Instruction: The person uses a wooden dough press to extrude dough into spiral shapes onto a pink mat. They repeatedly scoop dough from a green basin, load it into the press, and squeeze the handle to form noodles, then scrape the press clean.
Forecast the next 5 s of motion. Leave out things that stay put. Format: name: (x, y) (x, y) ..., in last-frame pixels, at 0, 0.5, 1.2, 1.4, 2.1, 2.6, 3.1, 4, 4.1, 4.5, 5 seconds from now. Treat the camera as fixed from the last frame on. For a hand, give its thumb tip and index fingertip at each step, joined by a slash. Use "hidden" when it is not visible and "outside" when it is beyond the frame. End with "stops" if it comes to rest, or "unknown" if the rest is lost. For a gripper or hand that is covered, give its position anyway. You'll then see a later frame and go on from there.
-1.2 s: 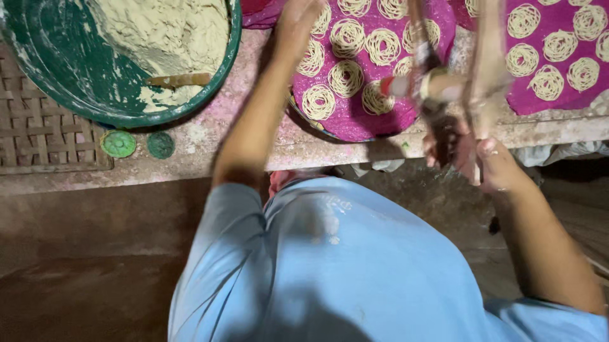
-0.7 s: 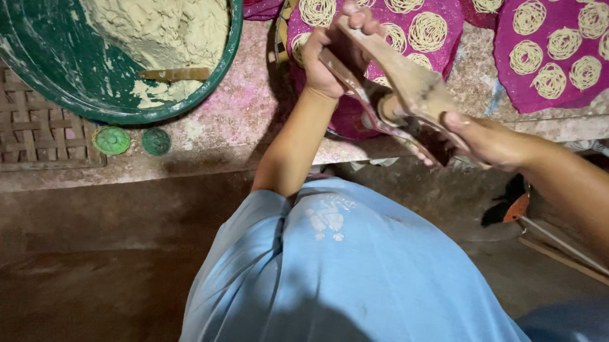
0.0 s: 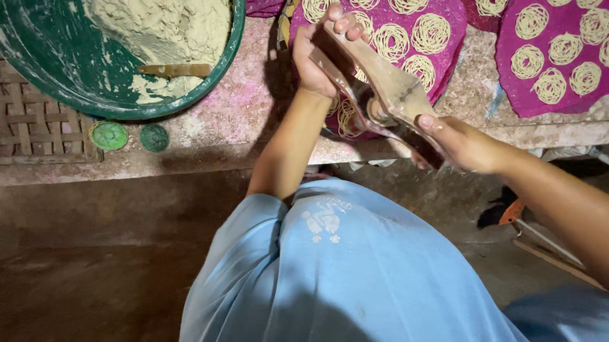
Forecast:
wooden dough press: (388, 98) (401, 86) (473, 105) (484, 113) (503, 121) (496, 119) (495, 117) (394, 95) (384, 92) (386, 88) (387, 79)
dough noodle spiral: (348, 119) (348, 119) (348, 119) (348, 119) (352, 125) (362, 108) (363, 115) hidden hidden hidden hidden
left hand: (314, 24)/(333, 18) (336, 43)/(357, 58) (356, 141)/(354, 103) (361, 142)/(353, 107) (361, 138)/(364, 110) (361, 115)/(369, 95) (363, 116)/(373, 101) (305, 19)/(327, 28) (292, 22)/(314, 31) (294, 22)/(317, 33) (294, 13)/(319, 22)
right hand: (426, 116)/(419, 152) (437, 112)/(421, 128) (496, 162)/(441, 135) (501, 175)/(450, 143) (516, 183)/(466, 144) (510, 180)/(460, 140) (511, 178)/(462, 142) (438, 105)/(431, 137) (426, 104)/(429, 132) (423, 102)/(428, 134) (424, 93)/(428, 120)

